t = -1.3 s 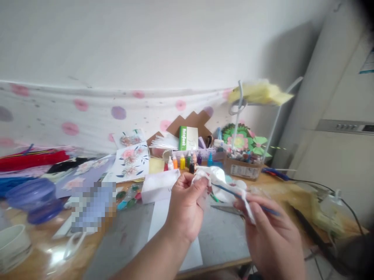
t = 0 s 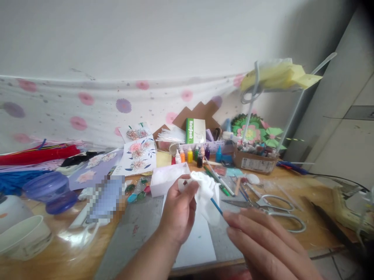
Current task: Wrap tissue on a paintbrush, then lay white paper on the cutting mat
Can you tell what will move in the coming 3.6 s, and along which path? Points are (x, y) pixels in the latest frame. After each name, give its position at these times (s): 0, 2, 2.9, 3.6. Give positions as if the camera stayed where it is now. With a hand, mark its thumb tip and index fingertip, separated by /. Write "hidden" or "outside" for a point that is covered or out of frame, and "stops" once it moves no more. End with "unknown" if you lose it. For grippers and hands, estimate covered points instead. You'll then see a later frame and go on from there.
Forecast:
blue paintbrush: (218, 208) (237, 202) (267, 224) (229, 213)
white tissue: (205, 193) (204, 221) (209, 237) (210, 247)
left hand: (197, 181)/(193, 180) (198, 216)/(199, 206) (200, 216)/(201, 217) (195, 226)/(198, 232)
right hand: (237, 255)/(226, 237) (248, 194)/(247, 196) (274, 239)/(270, 226) (248, 202)/(243, 202)

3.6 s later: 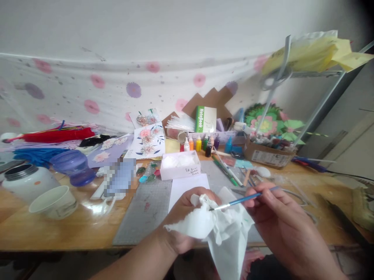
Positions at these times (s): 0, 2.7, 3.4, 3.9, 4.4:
blue paintbrush: (243, 200) hidden (266, 220) (246, 188) hidden
white tissue: (219, 228) (187, 199) (190, 200) (241, 184) hidden
left hand: (210, 207)/(212, 213) (184, 190)/(178, 190) (196, 187)/(189, 187) unknown

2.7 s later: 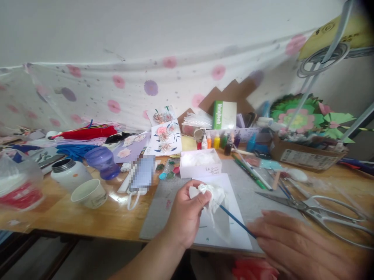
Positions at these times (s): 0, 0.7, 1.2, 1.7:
blue paintbrush: hidden (308, 232) (274, 191) hidden
white tissue: (215, 201) (218, 202) (274, 187) hidden
left hand: (212, 191)/(203, 190) (225, 188)/(215, 188) unknown

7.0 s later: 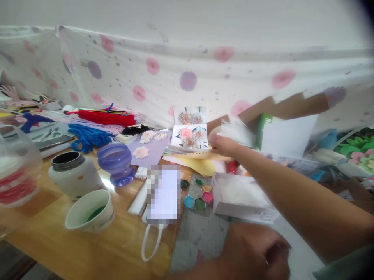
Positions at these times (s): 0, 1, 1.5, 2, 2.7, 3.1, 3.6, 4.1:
large white paper sheet: hidden hidden hidden (191, 144) (212, 131) hidden hidden hidden
clear plastic sheet: hidden hidden hidden hidden (210, 132) hidden outside hidden
left hand: (284, 256)/(294, 257) (205, 144)/(199, 142) (206, 145)/(193, 139) (201, 142)/(184, 135) (211, 145)/(189, 136) unknown
right hand: (212, 152)/(211, 147) (209, 161)/(210, 157) unknown

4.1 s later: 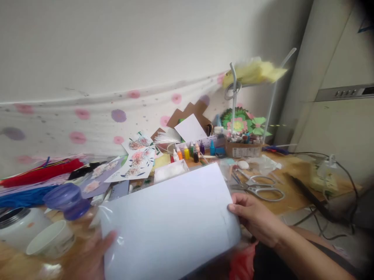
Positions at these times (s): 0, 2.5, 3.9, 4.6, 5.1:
large white paper sheet: (169, 222) (200, 212) stops
clear plastic sheet: (168, 222) (186, 216) (188, 248) (187, 211) (268, 135)
right hand: (229, 206)/(236, 211) (217, 261)/(204, 223) (210, 199)/(217, 211) (213, 203)/(214, 211) (275, 143)/(277, 144)

